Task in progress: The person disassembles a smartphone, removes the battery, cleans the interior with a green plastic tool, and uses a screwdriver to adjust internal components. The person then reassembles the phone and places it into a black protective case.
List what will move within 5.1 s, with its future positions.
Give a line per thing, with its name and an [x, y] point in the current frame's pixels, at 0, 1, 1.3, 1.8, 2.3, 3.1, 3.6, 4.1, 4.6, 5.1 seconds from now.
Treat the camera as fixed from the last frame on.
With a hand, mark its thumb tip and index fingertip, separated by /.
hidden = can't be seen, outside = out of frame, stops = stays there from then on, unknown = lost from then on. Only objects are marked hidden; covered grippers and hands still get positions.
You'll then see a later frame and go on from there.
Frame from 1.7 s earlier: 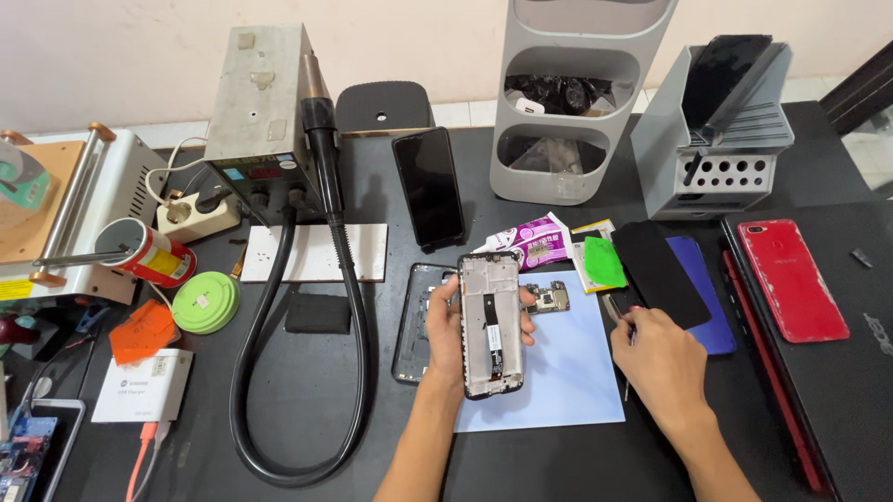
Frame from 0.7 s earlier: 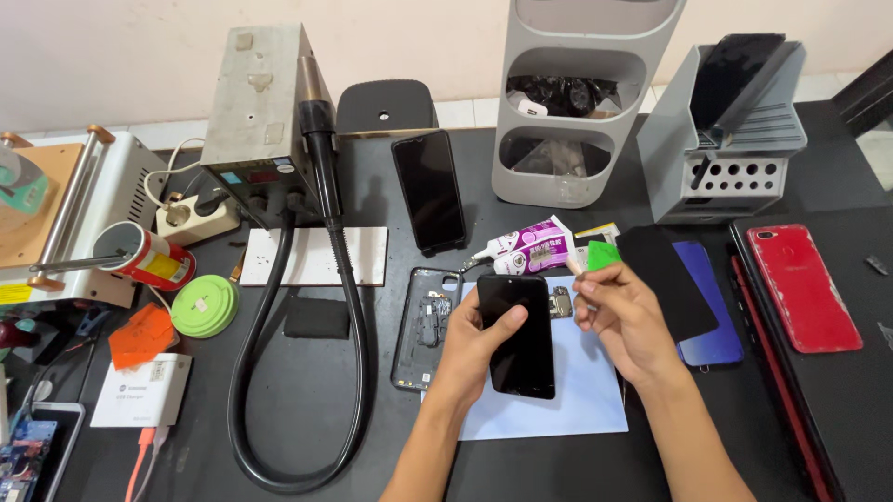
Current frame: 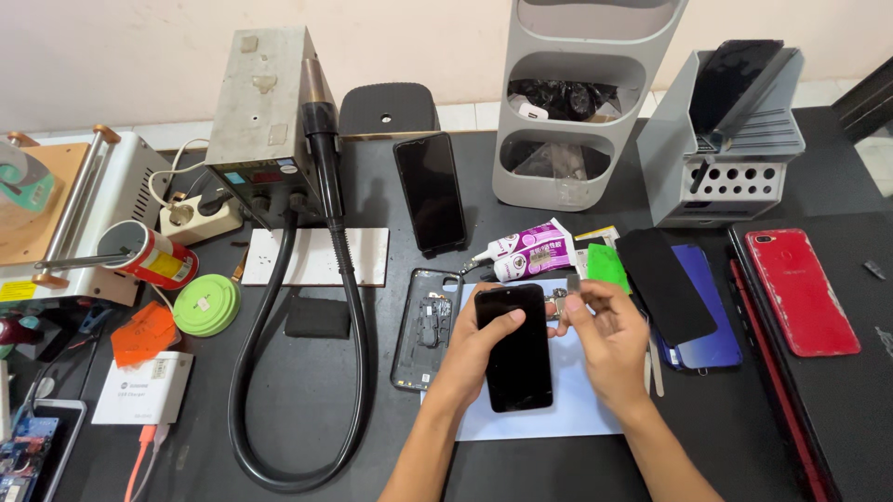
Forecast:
thin metal pry tool: [571, 289] [554, 307] [557, 311] [556, 310] stops
left hand: [518, 314]/[513, 297] [476, 292]/[533, 298] [471, 294]/[524, 280] [472, 295]/[525, 285] [477, 305]/[522, 300] [471, 299]/[518, 295] [470, 292]/[521, 294] [469, 290]/[521, 312] stops
right hand: [572, 305]/[573, 290] [555, 319]/[561, 305] [557, 320]/[562, 308] [555, 322]/[562, 310] [549, 325]/[557, 314] [549, 322]/[545, 314] [557, 319]/[549, 314] [559, 319]/[550, 310] [550, 320]/[550, 307] [548, 323]/[556, 316]

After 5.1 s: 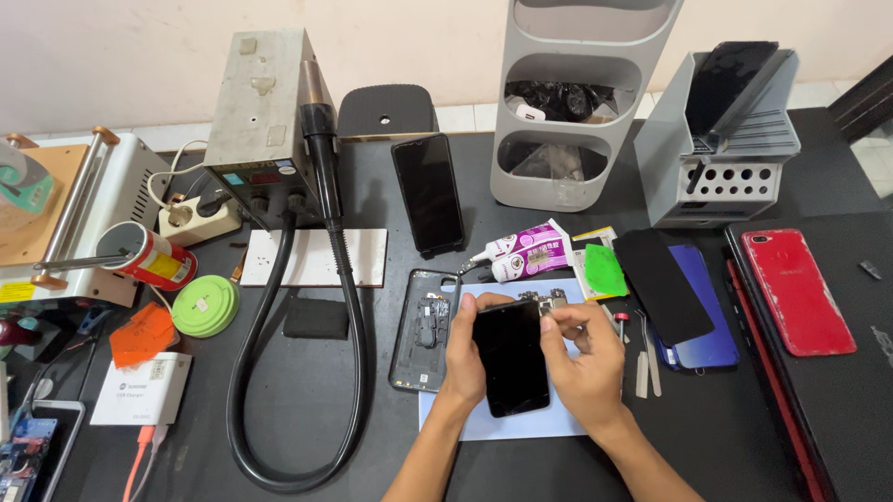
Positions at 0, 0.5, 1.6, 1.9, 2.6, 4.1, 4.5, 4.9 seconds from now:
smartphone screen and frame assembly: [512, 358] [512, 353] [511, 355] [510, 354] [509, 346] [526, 357] [532, 361] [529, 368]
thin metal pry tool: [547, 311] [544, 313] [540, 311] [540, 312] [532, 345] [533, 328] [534, 324] [529, 331]
left hand: [464, 293]/[517, 309] [464, 294]/[515, 306] [463, 295]/[511, 310] [458, 289]/[501, 307] [497, 332]/[489, 328] [503, 331]/[497, 321] [503, 326]/[498, 313] [498, 332]/[492, 318]
right hand: [546, 324]/[554, 316] [541, 324]/[548, 315] [544, 323]/[543, 314] [545, 323]/[541, 312] [529, 350]/[536, 337] [532, 339]/[534, 323] [531, 338]/[530, 318] [522, 344]/[523, 324]

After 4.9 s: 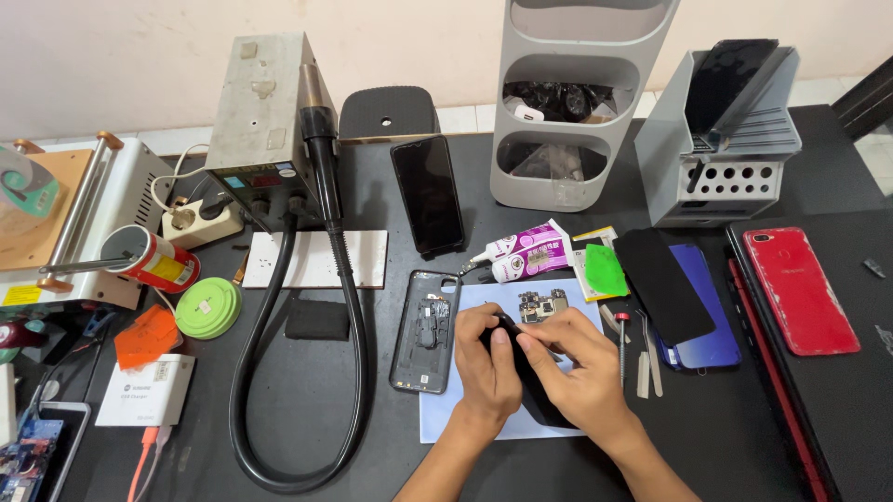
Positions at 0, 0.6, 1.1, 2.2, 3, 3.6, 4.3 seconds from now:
thin metal pry tool: [530, 332] [538, 335] [552, 328] [556, 336] [558, 336] [553, 338] [550, 343]
left hand: [499, 332]/[493, 318] [509, 332]/[501, 314] [518, 332]/[517, 319] [517, 329]/[516, 318] [520, 330]/[517, 320] [514, 332]/[513, 321] [514, 340]/[507, 329]
right hand: [523, 345]/[524, 324] [532, 338]/[533, 323] [546, 330]/[547, 315] [541, 329]/[548, 318] [543, 331]/[549, 319] [537, 331]/[546, 318] [539, 346]/[538, 336]

